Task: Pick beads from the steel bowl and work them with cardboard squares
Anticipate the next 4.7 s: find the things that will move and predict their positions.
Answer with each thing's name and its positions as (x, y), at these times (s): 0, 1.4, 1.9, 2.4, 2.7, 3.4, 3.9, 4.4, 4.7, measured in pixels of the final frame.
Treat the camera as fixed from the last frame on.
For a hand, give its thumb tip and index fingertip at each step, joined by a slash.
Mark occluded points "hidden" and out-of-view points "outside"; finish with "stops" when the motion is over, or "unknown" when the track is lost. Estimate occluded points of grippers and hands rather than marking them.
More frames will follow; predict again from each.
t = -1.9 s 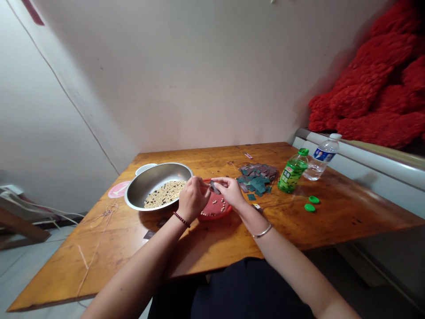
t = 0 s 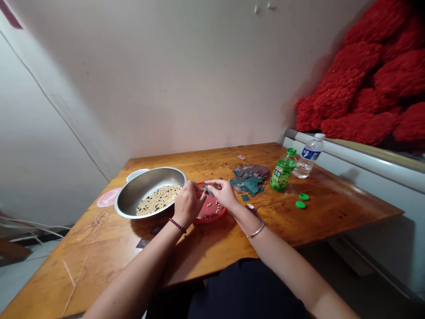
small dark grey cardboard square: (207, 189) (206, 190) (209, 191) (204, 189) (201, 184) (205, 191) (205, 192) (202, 187) (210, 178)
left hand: (205, 191)/(197, 189) (204, 192)/(198, 190) (205, 193)/(199, 191) (203, 191)/(196, 189) (200, 189)/(193, 187) (202, 190)/(195, 188) (200, 188)/(193, 187) (201, 189)/(193, 188) (202, 186)/(191, 183)
right hand: (208, 186)/(205, 183) (205, 187)/(203, 184) (209, 187)/(204, 184) (206, 188)/(202, 184) (204, 191)/(200, 186) (206, 191)/(201, 191) (205, 192)/(200, 194) (206, 189)/(201, 188) (212, 181)/(209, 179)

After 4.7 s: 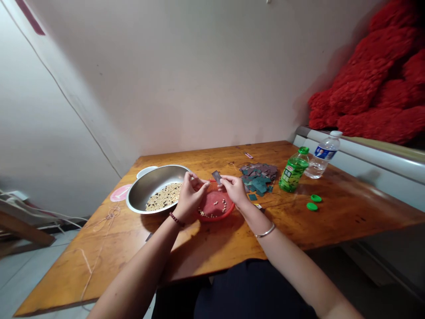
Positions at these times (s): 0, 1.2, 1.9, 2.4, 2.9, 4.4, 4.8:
left hand: (209, 183)/(198, 180) (207, 186)/(203, 182) (180, 178)/(181, 168) (184, 197)/(179, 190) (182, 198)/(180, 198) (182, 182)/(179, 185) (185, 180)/(180, 186)

